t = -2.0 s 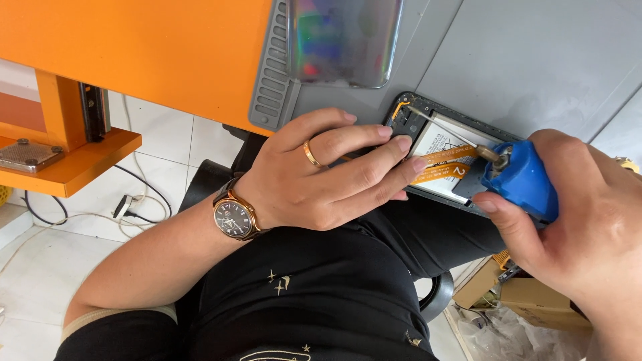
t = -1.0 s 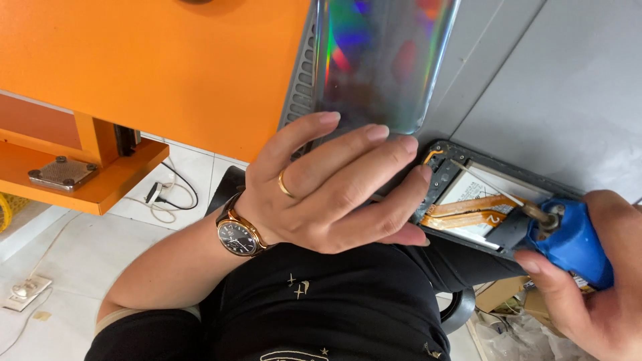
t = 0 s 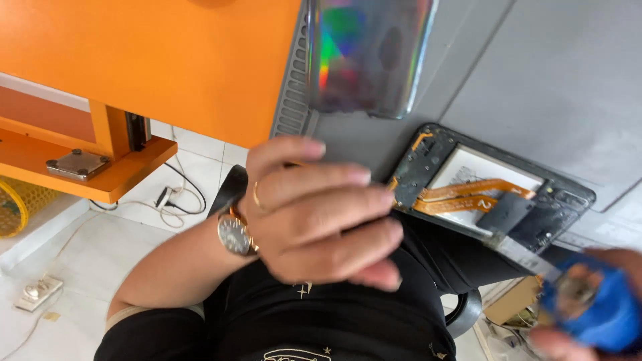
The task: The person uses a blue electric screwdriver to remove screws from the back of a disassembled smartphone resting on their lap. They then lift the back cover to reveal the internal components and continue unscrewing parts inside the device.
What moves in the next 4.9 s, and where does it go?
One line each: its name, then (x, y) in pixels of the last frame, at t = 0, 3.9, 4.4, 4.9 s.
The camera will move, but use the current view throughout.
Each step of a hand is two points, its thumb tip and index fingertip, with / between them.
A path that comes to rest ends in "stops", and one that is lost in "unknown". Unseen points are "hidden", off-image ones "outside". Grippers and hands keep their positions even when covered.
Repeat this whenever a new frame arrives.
blue electric screwdriver: (592, 301) hidden hidden (541, 289)
iridescent phone back cover: (367, 42) (373, 63) (295, 21) (312, 30)
left hand: (396, 291)/(400, 231) (368, 113)/outside (321, 84)/outside (430, 244)/(469, 100)

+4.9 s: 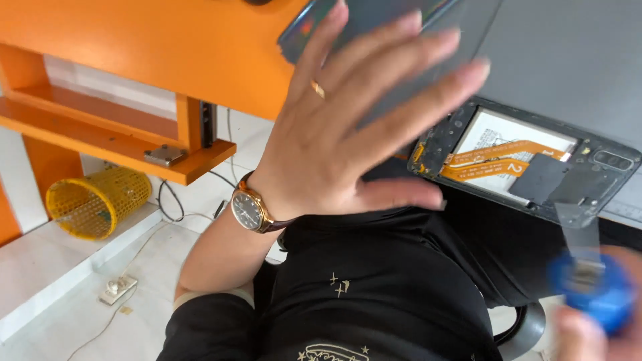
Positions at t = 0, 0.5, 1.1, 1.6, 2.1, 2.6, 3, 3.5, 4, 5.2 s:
blue electric screwdriver: (594, 287) (505, 254) (502, 254) (505, 254) (505, 256) (492, 251) (487, 248) (491, 248) (495, 249) (487, 241)
opened smartphone with orange ribbon cables: (522, 163) (504, 160) (508, 165) (497, 162) (497, 162) (496, 161) (489, 158) (493, 159) stops
left hand: (440, 199)/(470, 71) (458, 159)/(466, 95) (500, 105)/(464, 94) (457, 146)/(455, 99) (458, 130)/(452, 98) (448, 146)/(451, 100) (422, 176)/(450, 97) (431, 169)/(450, 96) (414, 182)/(448, 95) (424, 172)/(449, 96)
right hand: (523, 296)/(560, 251) (471, 253)/(533, 221) (469, 257)/(523, 227) (469, 260)/(524, 227) (469, 260)/(522, 226) (459, 252)/(517, 218) (453, 250)/(510, 214) (457, 251)/(514, 219) (462, 256)/(517, 217) (453, 243)/(516, 215)

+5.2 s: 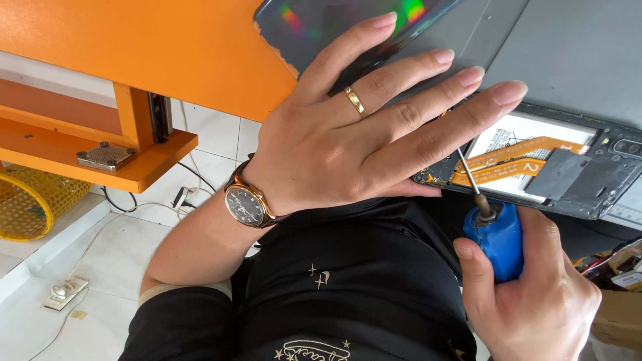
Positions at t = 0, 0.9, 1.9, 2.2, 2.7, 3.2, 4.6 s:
blue electric screwdriver: (496, 237) (501, 238) (510, 239) (512, 240) (520, 243) (530, 245) (518, 241)
left hand: (472, 184)/(504, 91) (468, 184)/(497, 89) (469, 190)/(495, 94) (465, 187)/(495, 93) (467, 178)/(495, 92) (481, 156)/(500, 126) (452, 177)/(482, 141)
right hand: (462, 240)/(522, 207) (467, 245)/(521, 204) (476, 252)/(527, 207) (478, 253)/(527, 206) (489, 259)/(531, 210) (494, 260)/(539, 217) (480, 253)/(530, 212)

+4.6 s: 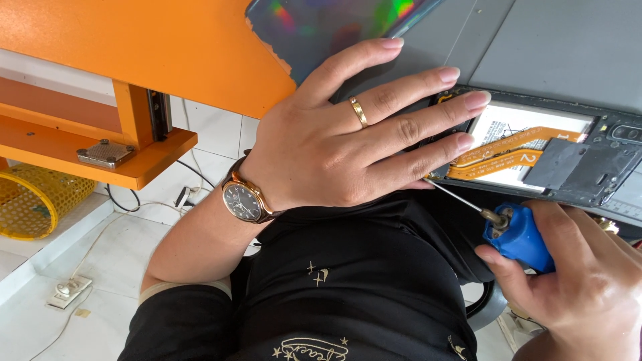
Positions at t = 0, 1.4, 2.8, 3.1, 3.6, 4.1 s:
blue electric screwdriver: (519, 235) (533, 246) (588, 260) (579, 260) (568, 252) (558, 249)
opened smartphone with orange ribbon cables: (532, 148) (540, 148) (568, 149) (574, 154) (568, 152) (567, 153)
left hand: (449, 167)/(479, 129) (446, 166)/(483, 132) (487, 192)/(498, 119) (484, 195)/(499, 120) (478, 194)/(488, 118) (477, 195)/(490, 118)
right hand: (480, 248)/(531, 206) (492, 267)/(538, 215) (560, 266)/(599, 239) (551, 264)/(591, 237) (539, 262)/(580, 230) (530, 259)/(567, 224)

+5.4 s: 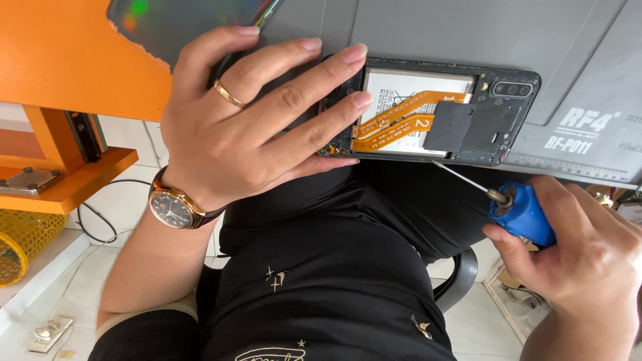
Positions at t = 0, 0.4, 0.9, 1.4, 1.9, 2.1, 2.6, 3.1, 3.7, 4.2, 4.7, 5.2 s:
blue electric screwdriver: (523, 213) (508, 209) (512, 209) (509, 208) (522, 213) (523, 216) (534, 224) (527, 224) (526, 228) (573, 226) (577, 208) (577, 209)
left hand: (361, 161)/(359, 88) (361, 158)/(360, 87) (357, 157)/(361, 87) (361, 161)/(361, 88) (360, 160)/(364, 82) (362, 155)/(364, 83) (367, 161)/(366, 86) (363, 165)/(365, 87) (369, 172)/(361, 92) (371, 171)/(368, 91) (368, 168)/(362, 90) (367, 167)/(364, 88)
right hand: (489, 227)/(534, 186) (477, 225)/(520, 185) (479, 224)/(524, 185) (477, 225)/(519, 184) (492, 231)/(531, 188) (493, 232)/(534, 193) (504, 233)/(545, 204) (498, 235)/(537, 203) (498, 239)/(535, 206) (537, 239)/(584, 205) (541, 219)/(588, 188) (538, 220)/(587, 193)

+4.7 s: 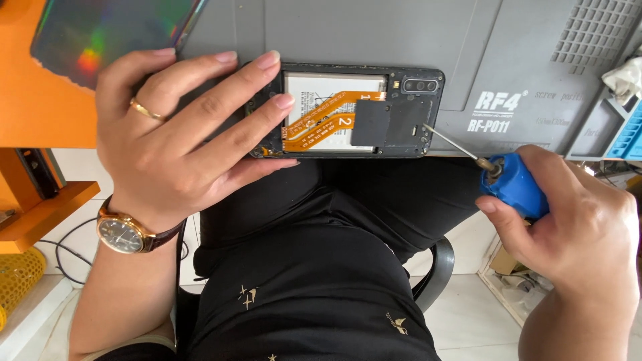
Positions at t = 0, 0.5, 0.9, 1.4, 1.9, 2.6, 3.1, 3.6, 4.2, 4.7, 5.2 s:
blue electric screwdriver: (514, 185) (513, 185) (516, 185) (517, 184) (513, 176) (515, 178) (514, 180) (513, 177) (502, 168) stops
right hand: (483, 199)/(521, 165) (480, 200)/(521, 170) (485, 204)/(520, 162) (485, 203)/(521, 159) (484, 187)/(522, 154) (486, 190)/(524, 153) (486, 193)/(522, 154) (485, 189)/(522, 151) (473, 183)/(513, 145) (474, 183)/(512, 147) (473, 185)/(511, 152)

